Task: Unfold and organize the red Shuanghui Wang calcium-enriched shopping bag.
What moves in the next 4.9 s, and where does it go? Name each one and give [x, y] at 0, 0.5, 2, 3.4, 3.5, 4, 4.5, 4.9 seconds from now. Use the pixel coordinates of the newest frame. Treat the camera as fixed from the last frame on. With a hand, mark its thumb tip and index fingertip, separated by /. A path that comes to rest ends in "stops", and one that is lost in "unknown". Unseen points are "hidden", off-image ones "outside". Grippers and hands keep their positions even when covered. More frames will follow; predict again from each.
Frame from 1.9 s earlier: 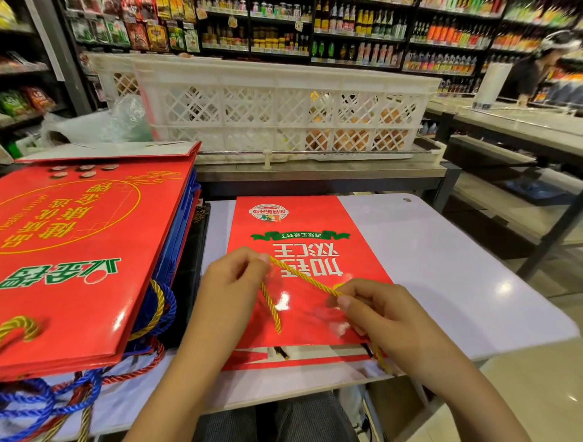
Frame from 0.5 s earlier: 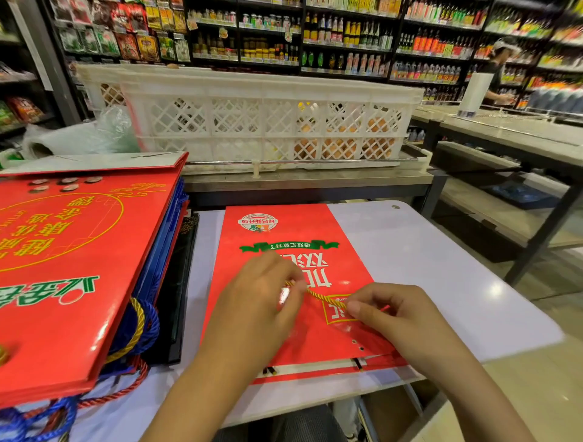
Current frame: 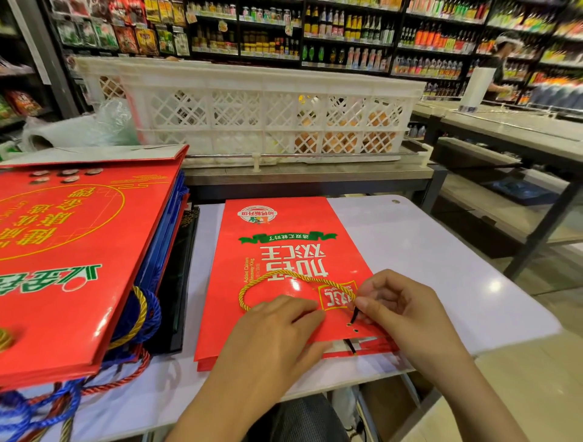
red Shuanghui shopping bag: [287, 272] [286, 273] [293, 267] [285, 264] [284, 266] [286, 268] [290, 267] [310, 271]
left hand: [332, 347]/[324, 327] [331, 338]/[322, 324] [331, 306]/[348, 297] [322, 315]/[327, 307] [323, 317]/[327, 308] [334, 332]/[329, 310] [240, 283]/[224, 275] [235, 275]/[232, 265]
right hand: [353, 301]/[358, 301] [348, 305]/[350, 306] [367, 308]/[379, 309] [325, 289]/[330, 302] [333, 284]/[336, 299] [350, 268]/[353, 286] [358, 273]/[370, 263] [383, 278]/[374, 274]

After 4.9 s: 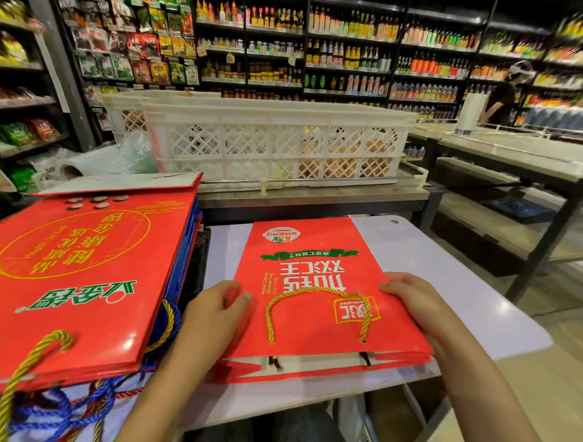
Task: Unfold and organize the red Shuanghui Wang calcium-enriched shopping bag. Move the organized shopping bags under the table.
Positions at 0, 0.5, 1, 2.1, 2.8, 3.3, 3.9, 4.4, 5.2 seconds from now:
red Shuanghui shopping bag: [314, 287] [352, 261] [272, 126] [104, 206] [61, 259] [79, 268] [82, 274] [82, 267] [88, 276]
stack of folded gift bags: [96, 273] [96, 273] [96, 273] [96, 273] [96, 273] [96, 273] [96, 273] [111, 407] [24, 285]
left hand: [247, 291]/[243, 282] [283, 337]/[304, 285] [149, 81]/[151, 77] [13, 190]/outside [7, 252]/[13, 213] [40, 247]/[59, 211] [15, 280]/[72, 235] [9, 239]/[1, 215] outside/[29, 274]
right hand: [382, 294]/[373, 290] [405, 216]/[388, 219] [379, 165]/[406, 119] [216, 202]/[196, 211] [150, 257]/[128, 233] [102, 252]/[147, 207] [108, 269]/[146, 227] [141, 227]/[179, 196] [143, 258]/[183, 282]

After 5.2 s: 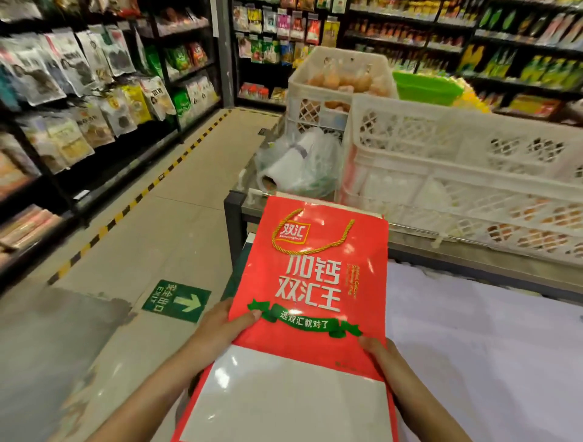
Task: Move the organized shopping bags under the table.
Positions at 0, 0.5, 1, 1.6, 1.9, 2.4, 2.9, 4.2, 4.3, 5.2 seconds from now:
red Shuanghui shopping bag: [302, 328] [302, 327] [291, 321] [241, 342] [219, 364] outside hidden hidden hidden outside
stack of folded gift bags: [239, 287] [229, 270] [225, 275] [191, 276] [187, 282] [250, 320] hidden hidden hidden outside
left hand: [264, 315]/[260, 307] [256, 305]/[241, 302] [247, 301]/[246, 311] [202, 313]/[207, 298] [166, 339]/[193, 329] [198, 423]/[241, 390] unknown
right hand: [352, 339]/[354, 334] [356, 338]/[347, 349] [340, 350]/[339, 358] [280, 378]/[291, 375] [243, 428]/[259, 422] outside unknown

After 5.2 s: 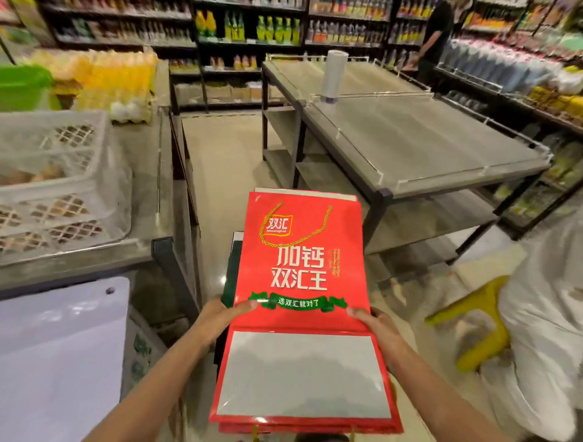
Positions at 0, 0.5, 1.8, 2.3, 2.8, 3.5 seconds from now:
red Shuanghui shopping bag: [302, 305] [275, 187] [242, 91] [241, 89] [244, 86] [265, 98]
stack of folded gift bags: [230, 283] [228, 175] [218, 80] [223, 79] [236, 77] [263, 89]
left hand: [260, 306]/[256, 300] [250, 179]/[242, 191] [229, 82]/[225, 95] [231, 80]/[227, 90] [237, 78]/[235, 86] [262, 90]/[263, 94]
right hand: [344, 317]/[344, 309] [302, 187]/[304, 190] [256, 92]/[260, 97] [253, 91]/[257, 97] [247, 85]/[250, 99] [268, 100]/[270, 109]

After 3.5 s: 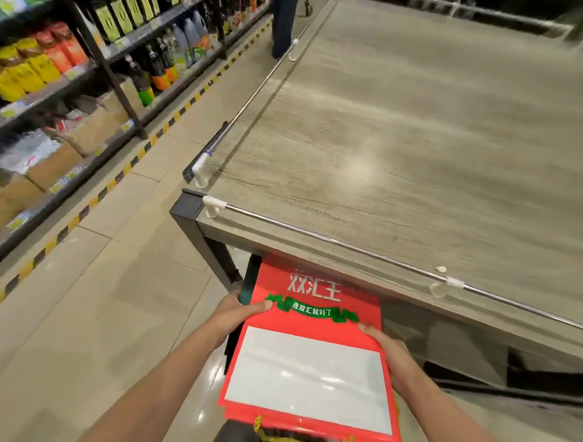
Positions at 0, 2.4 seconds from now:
red Shuanghui shopping bag: [312, 321] [309, 301]
stack of folded gift bags: [250, 284] [297, 345]
left hand: [276, 307]/[266, 299] [278, 265]/[273, 259]
right hand: [354, 337]/[352, 336] [375, 305]/[374, 309]

